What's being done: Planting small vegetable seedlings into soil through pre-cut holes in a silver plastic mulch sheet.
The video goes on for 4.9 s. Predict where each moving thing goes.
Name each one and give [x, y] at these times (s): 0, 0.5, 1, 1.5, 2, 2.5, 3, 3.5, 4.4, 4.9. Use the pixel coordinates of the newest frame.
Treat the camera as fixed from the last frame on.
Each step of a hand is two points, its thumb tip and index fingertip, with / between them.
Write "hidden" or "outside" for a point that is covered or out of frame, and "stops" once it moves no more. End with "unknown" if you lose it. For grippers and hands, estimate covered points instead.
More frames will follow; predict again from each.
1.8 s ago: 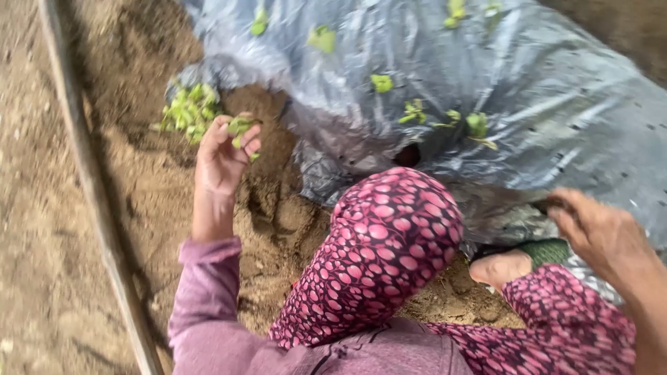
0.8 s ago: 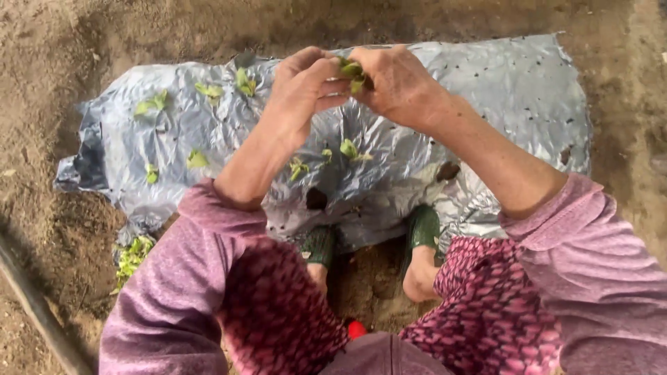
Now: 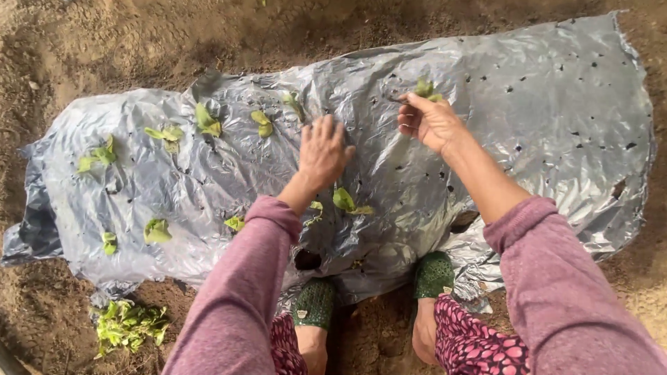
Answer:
small green seedling: [423, 92] [455, 94] stops
left hand: [352, 148]/[342, 124] [354, 147]/[345, 124] [316, 130]/[318, 133] [320, 132]/[320, 125] [320, 132]/[321, 125] [314, 118]/[319, 125] stops
right hand: [407, 95]/[401, 96] [443, 93]/[436, 94] [443, 95]/[434, 96] [441, 96]/[432, 96] [440, 96]/[432, 97] [436, 95]/[431, 98] stops

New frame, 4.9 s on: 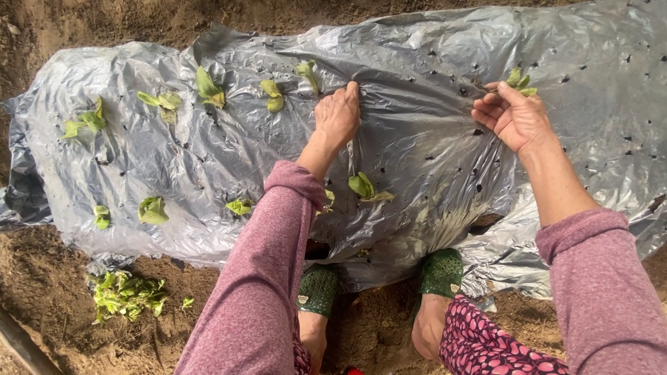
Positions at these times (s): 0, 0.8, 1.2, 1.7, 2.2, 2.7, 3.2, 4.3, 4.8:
small green seedling: [517, 82] [516, 83] [516, 83] [477, 63] [405, 50] [380, 44] [380, 45] [353, 57] [345, 74]
left hand: [343, 96]/[349, 103] [347, 91]/[350, 112] [347, 94]/[350, 111] [349, 96]/[351, 112] [344, 95]/[346, 106] [348, 95]/[349, 101] [348, 98]/[351, 95] [344, 102]/[344, 90] [342, 98]/[344, 88]
right hand: [497, 84]/[488, 87] [496, 84]/[488, 88] [496, 84]/[488, 88] [455, 66]/[447, 72] [388, 64]/[388, 60] [363, 52]/[368, 52] [363, 53]/[367, 56] [353, 72]/[364, 77] [358, 83]/[358, 89]

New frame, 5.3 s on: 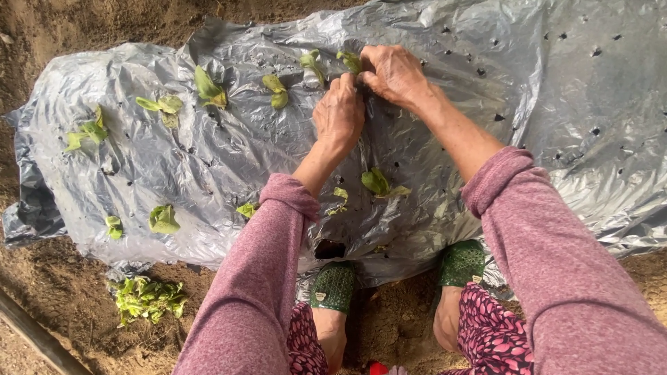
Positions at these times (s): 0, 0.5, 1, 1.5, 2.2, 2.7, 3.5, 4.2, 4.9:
small green seedling: [352, 63] [356, 55] [362, 48] [374, 36] [393, 35] [380, 44] [397, 28] [409, 25] [410, 26]
left hand: [352, 93]/[350, 91] [355, 95]/[351, 89] [353, 99]/[356, 83] [356, 93]/[359, 79] [354, 91]/[357, 84] [354, 92]/[356, 94] [355, 81]/[354, 101] stops
right hand: [369, 71]/[369, 73] [362, 69]/[372, 66] [366, 60]/[370, 61] [375, 53]/[377, 56] [379, 48]/[390, 50] [367, 59]/[373, 65] [389, 40]/[402, 43] [400, 37]/[415, 46] [401, 40]/[412, 45]

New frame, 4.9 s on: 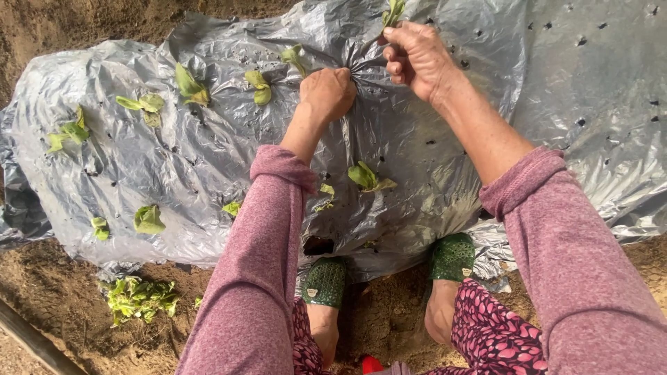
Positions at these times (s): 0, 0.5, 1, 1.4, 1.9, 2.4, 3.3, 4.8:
small green seedling: [391, 17] [388, 16] [381, 16] [396, 14] [392, 18] [364, 32] [342, 62] [341, 65]
left hand: [338, 78]/[340, 96] [341, 79]/[340, 95] [342, 75]/[343, 88] [348, 73]/[347, 81] [344, 80]/[338, 69] [346, 91]/[334, 79] [339, 87]/[337, 77] [351, 91]/[337, 84]
right hand: [382, 31]/[393, 37] [376, 34]/[390, 40] [372, 30]/[374, 37] [388, 26]/[391, 29] [382, 29]/[386, 31] [360, 48]/[365, 61] [363, 74]/[359, 70] [363, 56]/[346, 58]

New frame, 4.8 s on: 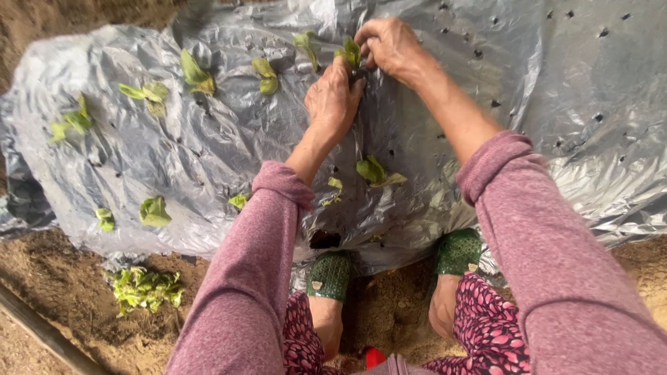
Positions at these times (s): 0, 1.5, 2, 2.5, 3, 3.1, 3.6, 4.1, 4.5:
left hand: [360, 81]/[346, 74] [365, 85]/[348, 77] [364, 89]/[348, 64] [364, 90]/[346, 61] [365, 90]/[339, 51] stops
right hand: [374, 44]/[356, 47] [363, 64]/[359, 73] [362, 43]/[350, 46] [365, 36]/[352, 38] [370, 8]/[363, 12] outside outside/[347, 3] outside/[334, 10] [385, 4]/[373, 22]

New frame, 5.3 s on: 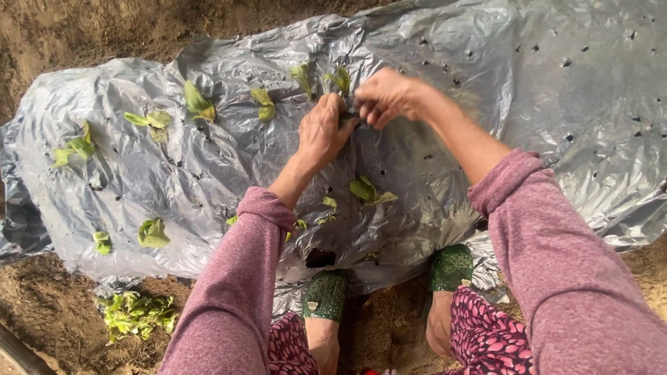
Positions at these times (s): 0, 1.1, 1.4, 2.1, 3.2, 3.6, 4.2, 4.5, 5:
left hand: [352, 119]/[340, 112] [353, 134]/[343, 127] [348, 130]/[340, 126] [356, 122]/[337, 91] [347, 122]/[342, 111] [353, 128]/[340, 99] [352, 132]/[351, 105] [353, 136]/[354, 110] [360, 143]/[348, 137]
right hand: [356, 102]/[357, 112] [362, 94]/[359, 100] [357, 89]/[350, 99] [358, 87]/[355, 93] [361, 89]/[357, 102] [359, 81]/[352, 93] [358, 103]/[356, 114] [363, 113]/[363, 125] [358, 123]/[358, 137]

